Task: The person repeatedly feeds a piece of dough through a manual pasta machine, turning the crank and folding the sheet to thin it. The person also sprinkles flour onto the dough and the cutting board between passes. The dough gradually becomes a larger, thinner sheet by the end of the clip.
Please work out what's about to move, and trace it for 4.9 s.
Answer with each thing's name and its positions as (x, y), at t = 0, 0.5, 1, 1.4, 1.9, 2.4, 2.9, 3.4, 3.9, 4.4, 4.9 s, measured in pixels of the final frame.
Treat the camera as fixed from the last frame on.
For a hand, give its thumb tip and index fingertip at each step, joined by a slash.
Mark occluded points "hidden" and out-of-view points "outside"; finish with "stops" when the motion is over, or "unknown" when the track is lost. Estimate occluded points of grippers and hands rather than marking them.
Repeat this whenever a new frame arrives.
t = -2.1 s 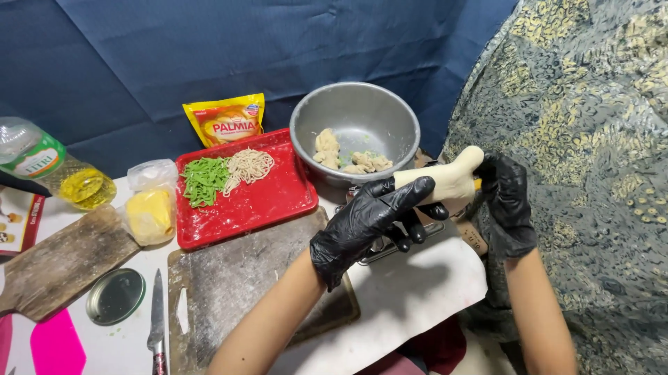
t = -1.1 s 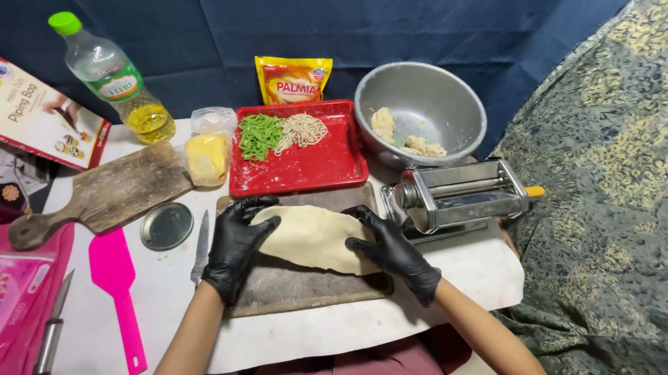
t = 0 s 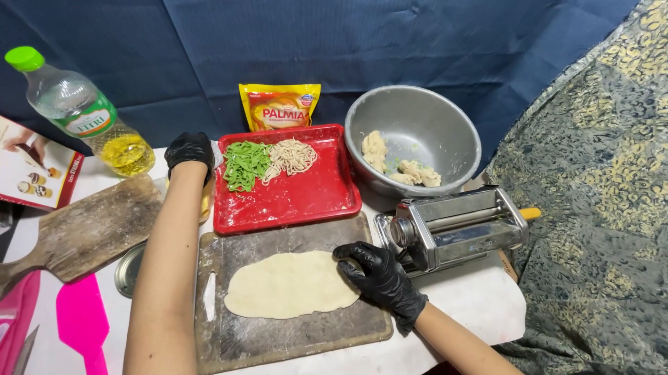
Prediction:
pale dough sheet: (292, 284) (292, 284) (292, 284) (292, 284) (292, 284) (292, 284) (292, 284) (303, 299) (300, 310) (281, 300) (273, 300)
left hand: (196, 142)/(198, 147) (259, 200)/(256, 192) (276, 265)/(274, 256) (272, 276)/(273, 264) (203, 158)/(199, 134) (371, 330)/(343, 267) (353, 319)/(316, 254) (296, 291)/(292, 247) (287, 308)/(278, 274) (258, 304)/(260, 282) (364, 351)/(353, 274)
right hand: (342, 262)/(338, 255) (346, 255)/(342, 247) (351, 257)/(350, 246) (351, 257)/(349, 246) (348, 252)/(347, 239) (351, 254)/(340, 250) (349, 275)/(348, 256) (356, 282)/(354, 262) (346, 257)/(340, 251) (349, 307)/(341, 299) (352, 302)/(355, 282)

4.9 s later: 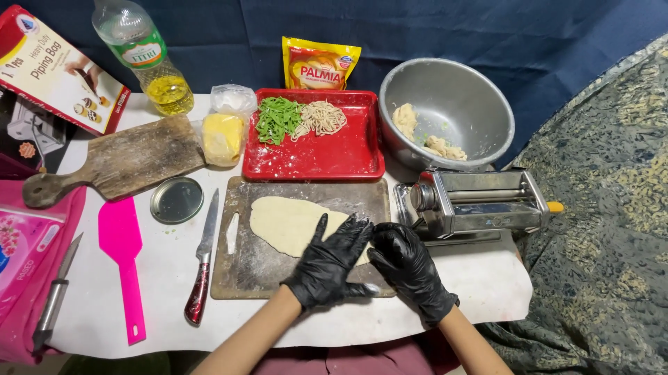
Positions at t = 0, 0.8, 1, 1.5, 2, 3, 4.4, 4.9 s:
pale dough sheet: (301, 227) (330, 228) stops
left hand: (372, 298)/(372, 228) (333, 263)/(338, 211) (319, 247)/(301, 193) (316, 244)/(307, 202) (306, 230)/(297, 227) (384, 205)/(381, 176) (371, 216)/(380, 174) (343, 237)/(327, 199)
right hand: (368, 252)/(373, 234) (359, 261)/(361, 222) (362, 252)/(366, 214) (365, 243)/(368, 214) (361, 246)/(367, 215) (359, 246)/(368, 212) (337, 276)/(324, 280) (360, 250)/(362, 219)

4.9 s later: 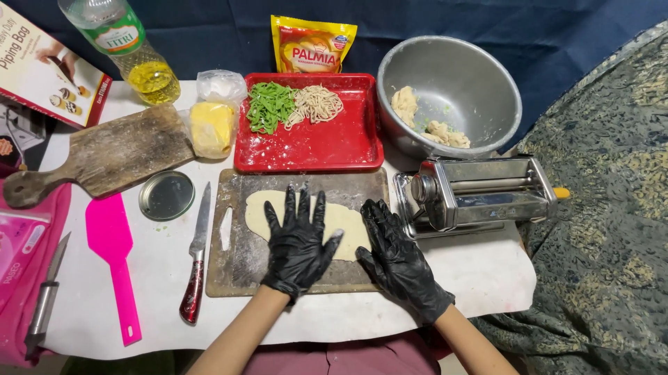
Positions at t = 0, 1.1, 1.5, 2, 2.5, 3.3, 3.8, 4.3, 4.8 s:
pale dough sheet: (326, 224) (357, 244) (540, 147) (582, 137) (611, 136) (524, 136) (505, 146) (493, 156) (473, 169)
pasta machine crank with yellow handle: (561, 193) (561, 193) (561, 193) (568, 196) (576, 199) (614, 218) (541, 166) (626, 191) (552, 202)
left hand: (340, 232)/(323, 193) (398, 229)/(403, 227) (586, 89)/(571, 90) (618, 87)/(618, 91) (643, 82)/(624, 96) (546, 83)/(535, 86) (516, 92)/(514, 107) (491, 120)/(486, 121) (421, 156)/(422, 149)
right hand: (358, 248)/(359, 215) (395, 218)/(408, 185) (512, 195)/(520, 179) (539, 183)/(538, 180) (554, 202)/(549, 189) outside/(650, 212) (549, 145)/(542, 179) outside/(663, 175) (552, 175)/(558, 202)

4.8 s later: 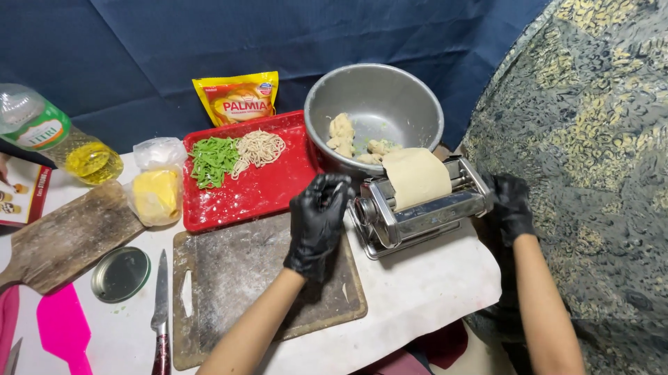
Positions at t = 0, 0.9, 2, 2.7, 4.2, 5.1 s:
pale dough sheet: (416, 176) (421, 188) (436, 256) (444, 298) (454, 162) (434, 112)
pasta machine crank with yellow handle: (495, 192) (483, 164) (484, 158) (547, 164) (531, 200) (531, 200)
left hand: (345, 184)/(344, 177) (424, 244)/(410, 231) (438, 252)/(427, 222) (442, 274)/(453, 277) (474, 137)/(465, 128) (459, 73)/(448, 81)
right hand: (486, 167)/(499, 191) (482, 124)/(485, 154) (490, 117)/(492, 149) (580, 116)/(562, 145) (432, 216)/(442, 190) (443, 178)/(456, 122)

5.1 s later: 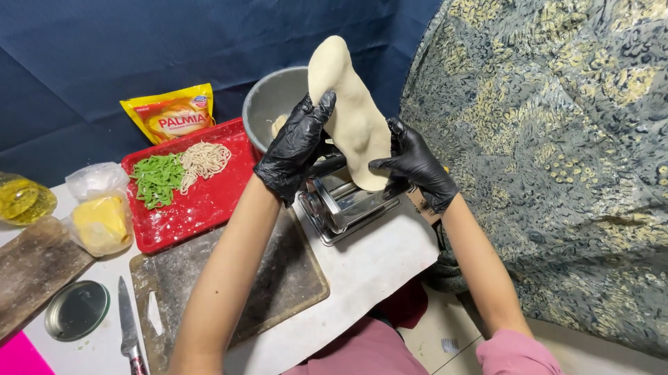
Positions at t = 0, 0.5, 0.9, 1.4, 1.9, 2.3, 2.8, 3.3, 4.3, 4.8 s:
pale dough sheet: (351, 112) (360, 104) (372, 106) (381, 108) (379, 110) (361, 122) (340, 140) (342, 152) (352, 173) (351, 178)
pasta machine crank with yellow handle: (445, 170) (445, 170) (436, 173) (428, 177) (463, 190) (449, 123) (429, 182) (430, 121) (415, 130) (457, 185)
left hand: (357, 85)/(355, 87) (367, 81)/(362, 84) (377, 84)/(370, 85) (382, 94)/(373, 92) (381, 93)/(372, 89) (367, 88)/(357, 83) (342, 108)/(333, 97) (322, 134)/(325, 124) (333, 243)/(333, 228) (357, 232)/(348, 229)
right hand: (370, 165)/(374, 117) (369, 175)/(380, 113) (377, 172)/(380, 125) (423, 164)/(424, 160) (476, 163)/(478, 185) (464, 89)/(458, 104) (429, 169)/(436, 183) (441, 90)/(437, 94) (417, 86)/(421, 114) (466, 157)/(477, 187)

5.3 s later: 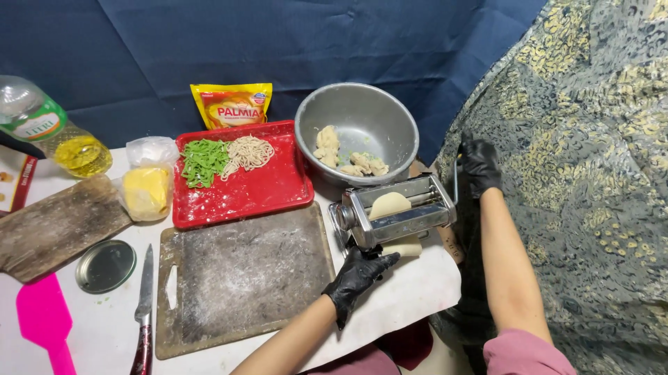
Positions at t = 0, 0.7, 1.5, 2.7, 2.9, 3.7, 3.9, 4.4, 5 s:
pale dough sheet: (397, 237) (399, 260) (280, 232) (223, 265) (223, 265) (223, 265) (223, 265) (223, 265) (249, 275)
pasta machine crank with yellow handle: (457, 169) (509, 199) (457, 214) stops
left hand: (403, 252)/(389, 247) (394, 270)/(394, 272) (269, 224)/(264, 198) (231, 259)/(225, 244) (328, 236)/(320, 201) (350, 224)/(341, 194) (352, 227)/(342, 197) (272, 249)/(259, 220) (284, 248)/(276, 230)
right hand: (460, 140)/(459, 154) (537, 161)/(529, 192) (450, 208)/(457, 210) (450, 203)/(453, 209) (449, 203)/(453, 208) (449, 202)/(453, 208) (446, 205)/(451, 208) (445, 212)/(456, 208) (450, 204)/(457, 212)

